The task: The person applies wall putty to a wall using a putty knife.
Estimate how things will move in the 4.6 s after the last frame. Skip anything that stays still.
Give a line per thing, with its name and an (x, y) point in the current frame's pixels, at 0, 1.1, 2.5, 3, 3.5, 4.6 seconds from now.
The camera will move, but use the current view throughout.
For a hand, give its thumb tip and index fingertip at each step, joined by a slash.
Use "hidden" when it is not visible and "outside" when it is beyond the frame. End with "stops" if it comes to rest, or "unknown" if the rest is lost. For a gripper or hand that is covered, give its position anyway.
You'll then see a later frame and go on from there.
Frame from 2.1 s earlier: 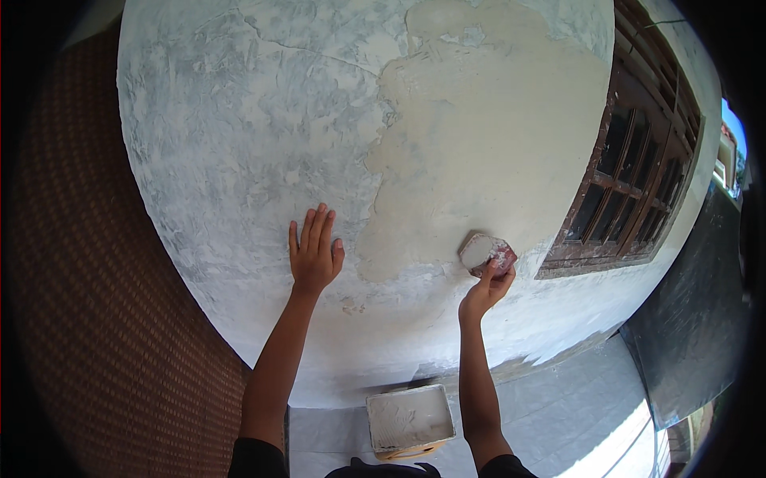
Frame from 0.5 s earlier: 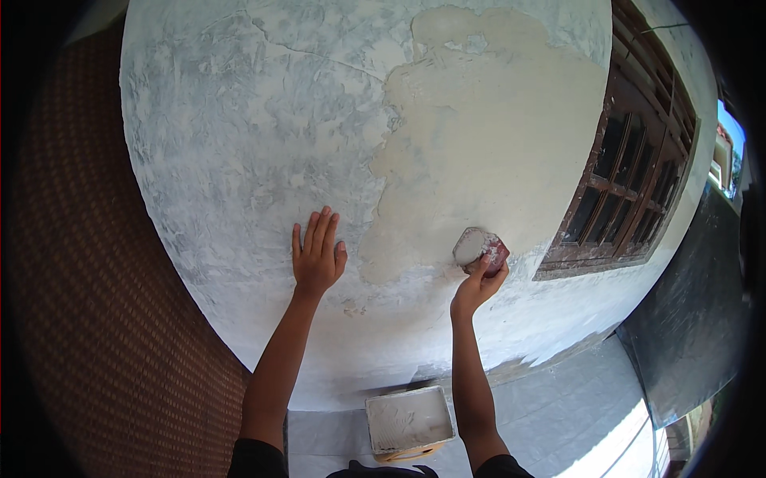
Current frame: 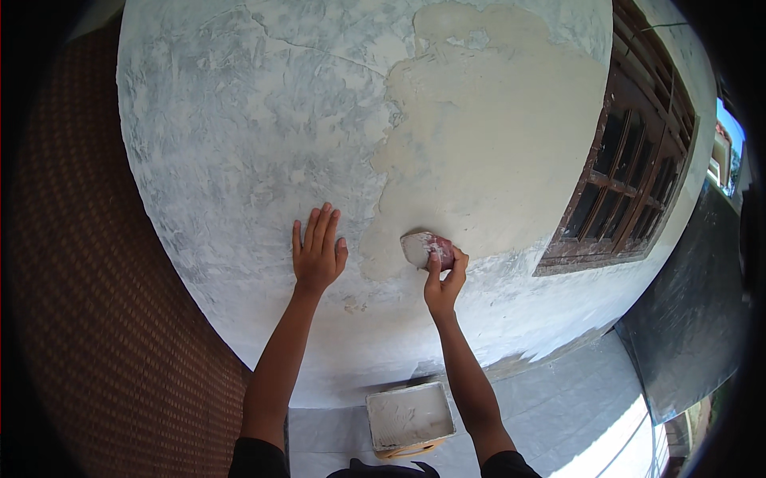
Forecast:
red putty scraper: (427, 251) (471, 230) (504, 239) (488, 240) (486, 247) (481, 250)
right hand: (441, 257)/(451, 247) (486, 235)/(495, 228) (508, 245)/(512, 242) (494, 248)/(501, 242) (499, 252)/(506, 248) (491, 254)/(499, 247)

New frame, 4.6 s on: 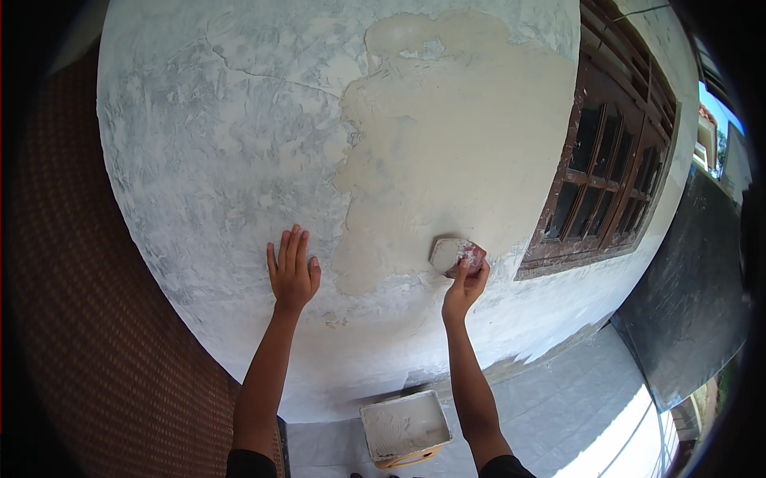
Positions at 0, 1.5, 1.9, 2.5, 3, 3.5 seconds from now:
red putty scraper: (457, 257) (475, 252) (483, 240) (485, 240) (473, 239) (457, 242)
right hand: (467, 261)/(476, 253) (474, 255)/(484, 251) (488, 245)/(494, 241) (489, 244)/(493, 239) (474, 244)/(485, 238) (473, 245)/(480, 238)

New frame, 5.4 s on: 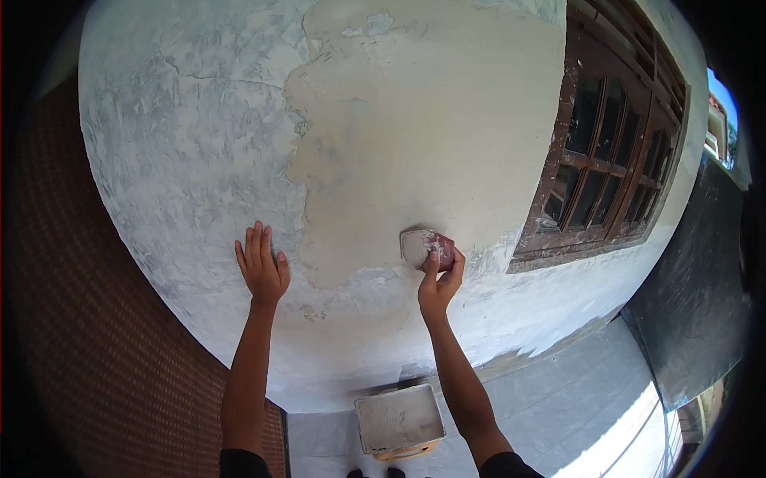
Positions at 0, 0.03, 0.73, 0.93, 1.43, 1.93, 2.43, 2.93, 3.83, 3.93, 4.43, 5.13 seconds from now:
red putty scraper: (427, 250) (429, 248) (466, 246) (425, 251) (484, 242) (430, 250) (482, 240) (433, 248) (456, 241) (452, 235) (464, 242) (441, 241)
right hand: (433, 255)/(447, 243) (440, 254)/(453, 244) (465, 251)/(474, 246) (439, 256)/(451, 246) (481, 246)/(492, 242) (448, 251)/(460, 238) (482, 244)/(490, 239) (449, 250)/(460, 243) (469, 245)/(479, 240) (460, 242)/(473, 236) (473, 249)/(482, 244) (456, 244)/(467, 234)

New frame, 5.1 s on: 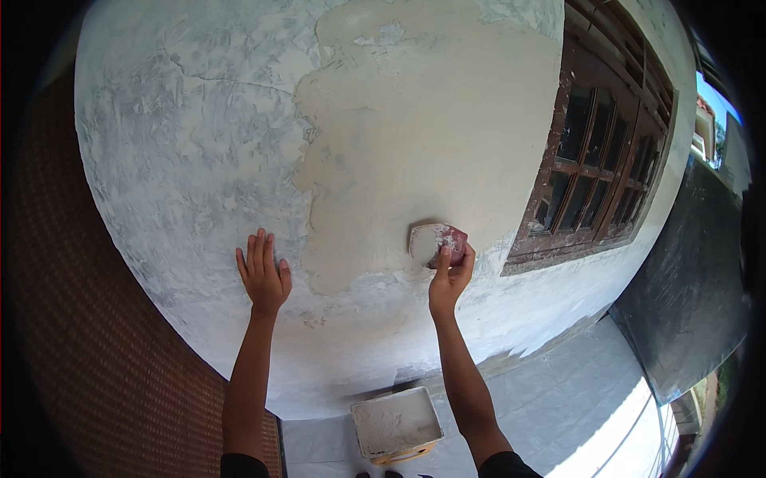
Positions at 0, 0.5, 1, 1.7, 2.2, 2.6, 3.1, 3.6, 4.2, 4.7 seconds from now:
red putty scraper: (438, 245) (472, 241) (418, 249) (429, 247) (477, 249) (485, 250) (483, 266) (426, 339) (414, 430) (413, 441)
right hand: (453, 248)/(463, 238) (471, 244)/(479, 240) (438, 250)/(448, 239) (445, 251)/(455, 240) (478, 255)/(483, 251) (487, 255)/(493, 253) (490, 270)/(497, 266) (438, 336)/(436, 333) (418, 431)/(416, 425) (419, 441)/(414, 439)

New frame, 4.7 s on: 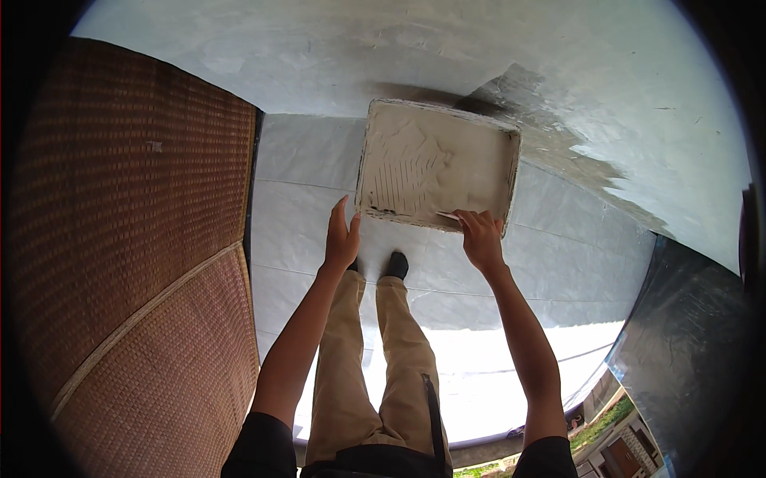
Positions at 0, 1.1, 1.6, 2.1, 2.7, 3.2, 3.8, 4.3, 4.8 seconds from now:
red putty scraper: (452, 216) (466, 211) (478, 218) (527, 194) hidden hidden hidden hidden hidden
left hand: (356, 215)/(346, 196) (357, 222)/(347, 202) (352, 227)/(342, 207) (360, 147)/(346, 113) unknown
right hand: (462, 222)/(457, 214) (474, 209)/(460, 198) (485, 203)/(475, 200) (551, 193)/(534, 176) unknown

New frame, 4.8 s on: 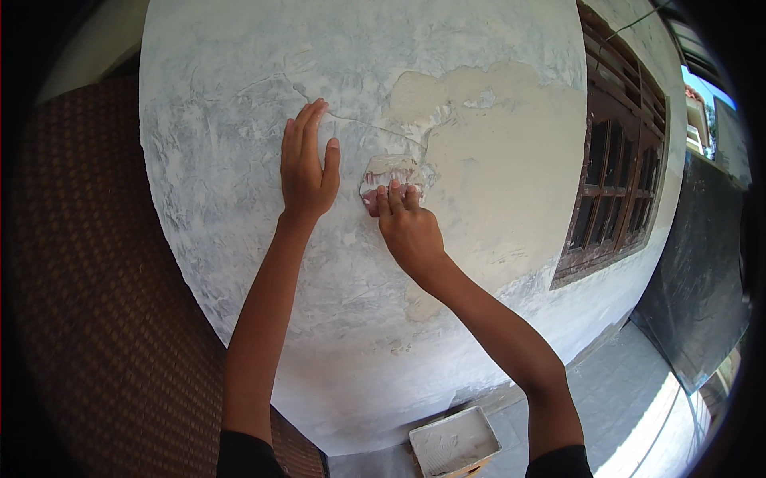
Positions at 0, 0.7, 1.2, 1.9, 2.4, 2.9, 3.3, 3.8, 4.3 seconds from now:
red putty scraper: (390, 184) (450, 99) (502, 86) (452, 94) (445, 100) (486, 95) (508, 98) (434, 106) (484, 90)
right hand: (389, 210)/(387, 188) (457, 97)/(468, 82) (499, 83)/(514, 77) (473, 91)/(490, 74) (462, 96)/(477, 76) (494, 93)/(510, 80) (512, 93)/(526, 84) (445, 103)/(453, 76) (483, 88)/(500, 71)

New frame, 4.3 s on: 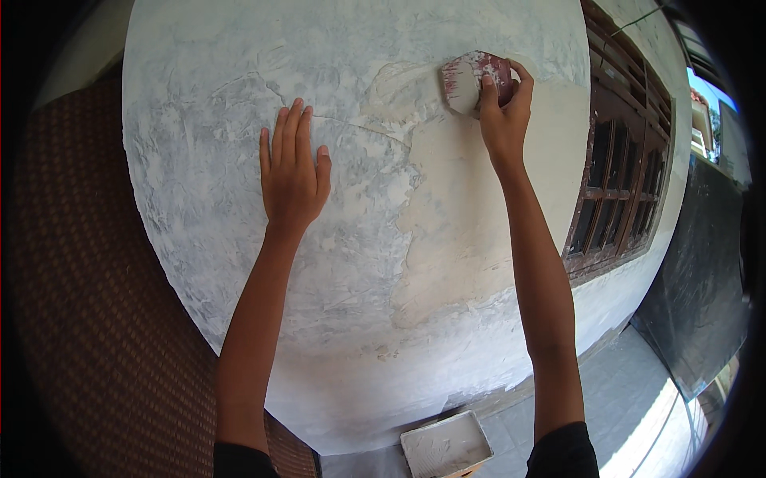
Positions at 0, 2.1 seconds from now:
red putty scraper: (476, 84) (529, 94)
right hand: (475, 81)/(494, 63) (543, 97)/(557, 97)

